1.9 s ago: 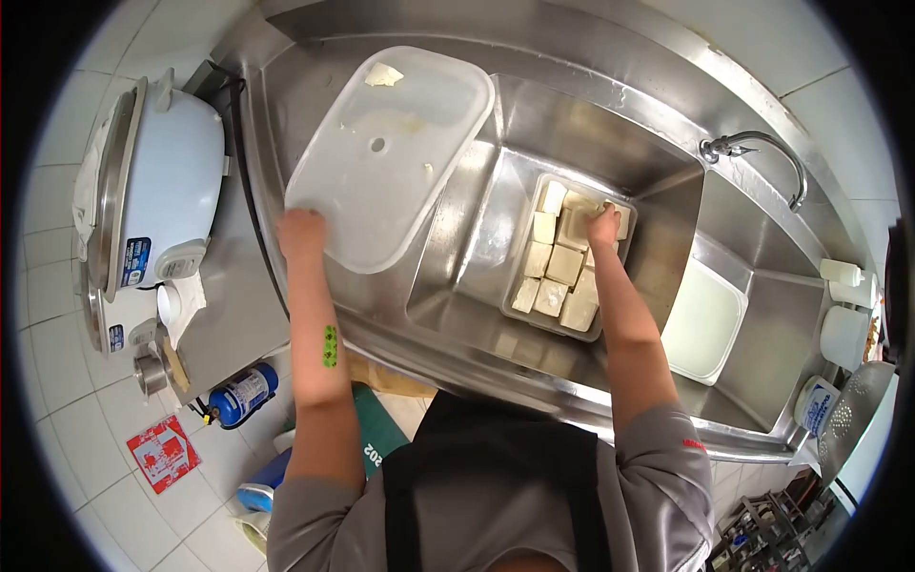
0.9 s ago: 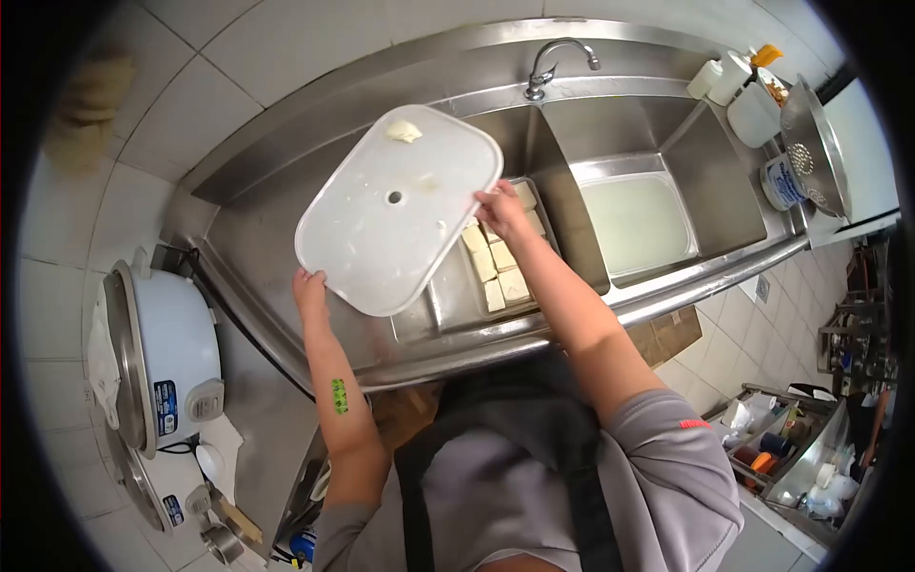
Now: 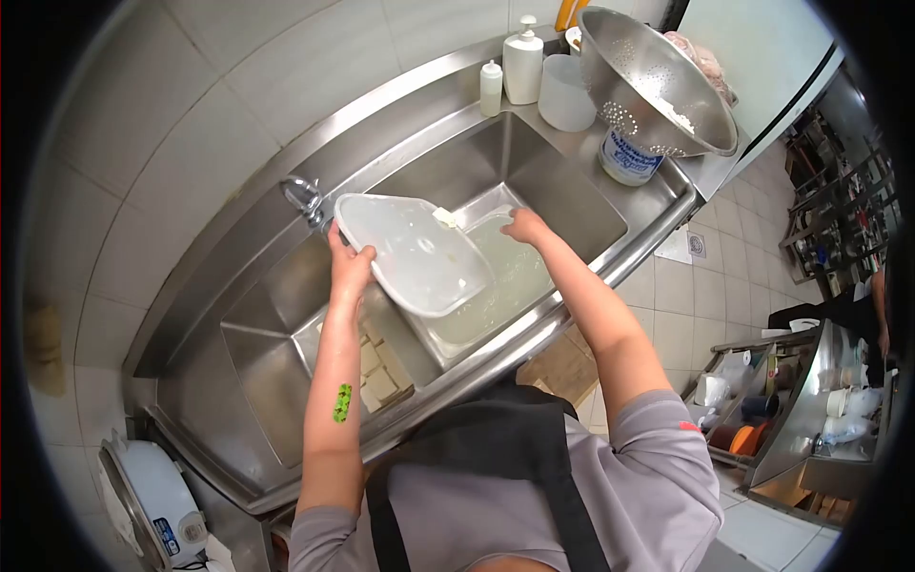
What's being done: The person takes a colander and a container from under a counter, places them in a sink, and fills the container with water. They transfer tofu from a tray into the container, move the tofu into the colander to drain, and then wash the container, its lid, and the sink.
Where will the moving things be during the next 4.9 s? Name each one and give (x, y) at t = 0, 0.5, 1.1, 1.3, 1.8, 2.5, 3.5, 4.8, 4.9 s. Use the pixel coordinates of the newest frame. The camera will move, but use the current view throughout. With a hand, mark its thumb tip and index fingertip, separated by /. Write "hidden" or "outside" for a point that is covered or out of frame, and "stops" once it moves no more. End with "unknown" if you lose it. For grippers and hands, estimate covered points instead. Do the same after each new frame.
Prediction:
white plastic lid: (415, 253) (411, 260) (385, 261) (388, 256) (398, 233) (401, 214) (388, 223) (399, 243) (396, 245)
white plastic container: (497, 279) (497, 279) (497, 279) (497, 279) (497, 279) (497, 279) (478, 276) (484, 243) (489, 237)
left hand: (372, 253)/(337, 225) (358, 272)/(334, 258) (337, 263)/(321, 253) (340, 249)/(326, 241) (351, 234)/(343, 218) (374, 195)/(380, 170) (356, 259)/(349, 254) (376, 267)/(372, 258) (372, 271)/(368, 261)
right hand: (500, 233)/(511, 216) (364, 181)/(356, 173) (337, 232)/(342, 236) (336, 225)/(342, 225) (339, 217)/(337, 221) (438, 178)/(433, 149) (531, 248)/(537, 244) (524, 195)/(521, 193) (516, 193)/(512, 190)

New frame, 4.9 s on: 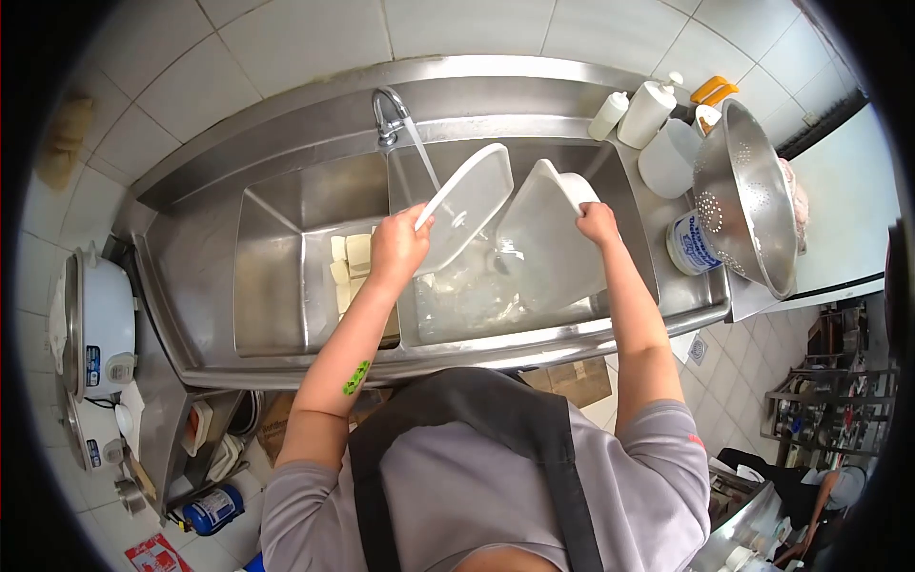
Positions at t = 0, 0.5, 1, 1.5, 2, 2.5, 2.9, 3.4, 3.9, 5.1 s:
white plastic lid: (465, 209) (417, 209) (239, 244) (203, 273) (227, 245) (229, 267) (190, 268) (188, 235) (200, 236) (193, 223)
white plastic container: (543, 246) (552, 219) (459, 215) (422, 196) (406, 189) (323, 181) (233, 147) (234, 217) (214, 243) (224, 227)
left hand: (430, 220)/(430, 209) (357, 248)/(356, 230) (167, 325)/(168, 309) (152, 340)/(155, 329) (167, 312)/(171, 302) (185, 327)/(185, 320) (141, 332)/(139, 325) (121, 288)/(127, 283) (149, 268)/(142, 267) (287, 288)/(285, 273)
right hand: (584, 221)/(582, 216) (594, 230)/(595, 231) (474, 142)/(473, 144) (445, 147)/(441, 144) (497, 127)/(486, 120) (551, 9)/outside outside (262, 181)/(272, 177) (229, 205)/(234, 193) (464, 109)/(450, 117)

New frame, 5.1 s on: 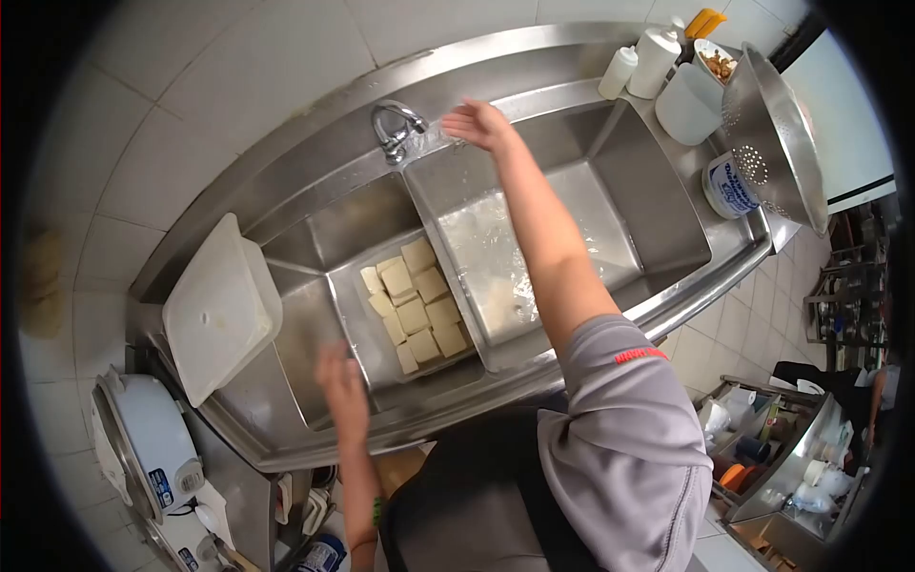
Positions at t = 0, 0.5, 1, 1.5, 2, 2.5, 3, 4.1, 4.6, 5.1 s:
round metal drain strainer: hidden (543, 235) (544, 238) (546, 240) (546, 240) (538, 237) (539, 239) (530, 202) (454, 189) (454, 210)
left hand: (355, 365)/(344, 348) (472, 278)/(446, 256) (472, 278)/(452, 255) (471, 282)/(454, 260) (466, 289)/(450, 264) (464, 285)/(446, 262) unknown
right hand: (474, 103)/(459, 114) (541, 245)/(541, 237) (539, 248)/(541, 241) (592, 167)/(589, 162) (651, 78)/(654, 75) (530, 256)/(532, 254) (531, 253)/(534, 247) (531, 194)/(528, 191) (460, 175)/(453, 169) (446, 177)/(441, 176)

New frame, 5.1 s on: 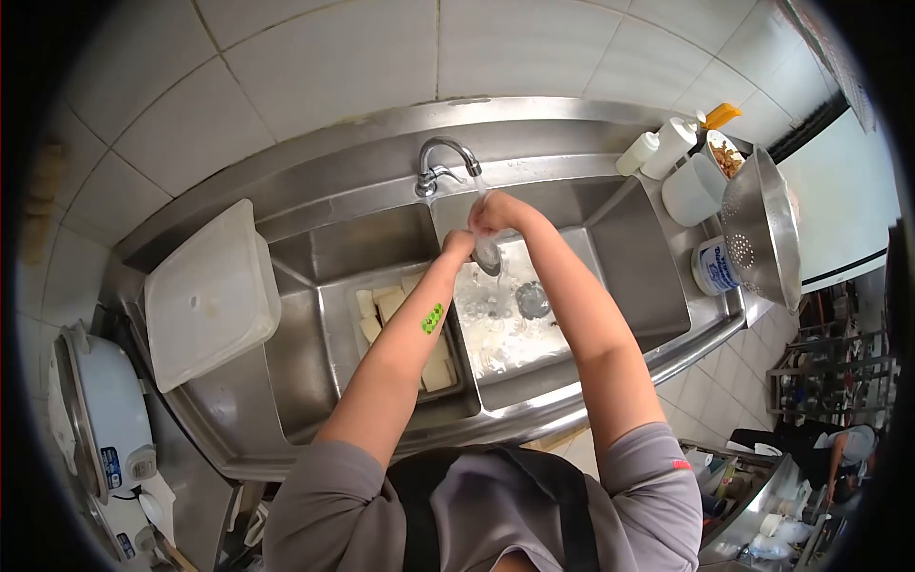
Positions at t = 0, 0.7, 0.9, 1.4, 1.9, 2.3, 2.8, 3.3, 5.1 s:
round metal drain strainer: (486, 255) (479, 229) (472, 228) (498, 246) (528, 287) (487, 252) (490, 235) (496, 242) (500, 258)
left hand: (477, 230)/(479, 238) (456, 227)/(466, 226) (450, 225)/(463, 223) (477, 231)/(474, 235) (502, 232)/(502, 234) (485, 232)/(482, 238) (465, 224)/(472, 224) (482, 222)/(489, 222) (488, 273)/(491, 272)
right hand: (480, 221)/(474, 219) (473, 207)/(484, 204) (477, 206)/(479, 206) (501, 240)/(502, 237) (523, 280)/(521, 277) (473, 222)/(474, 217) (474, 208)/(483, 207) (473, 205)/(478, 204) (541, 297)/(545, 297)

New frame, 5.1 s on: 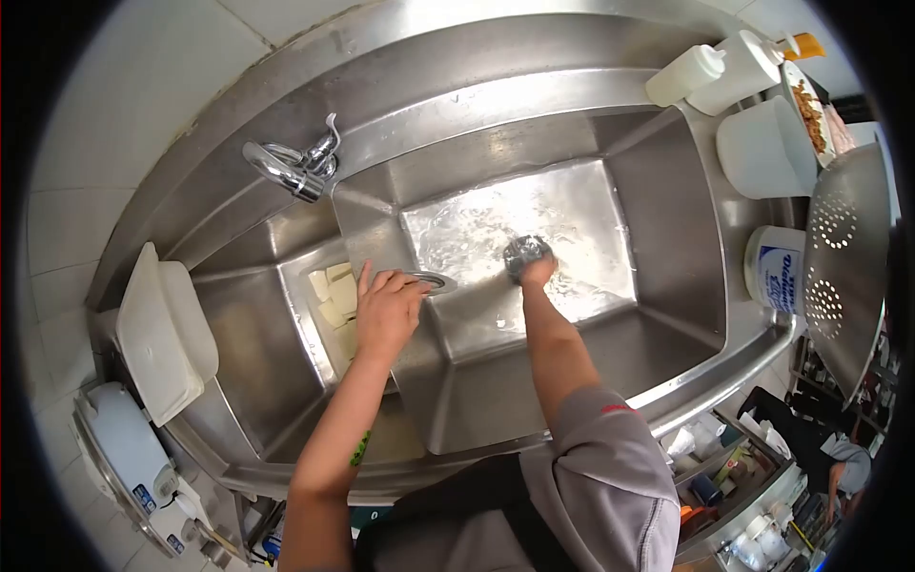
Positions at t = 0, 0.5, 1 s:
right hand: (538, 257)/(544, 255) (520, 259)/(525, 254) (522, 261)/(523, 260)

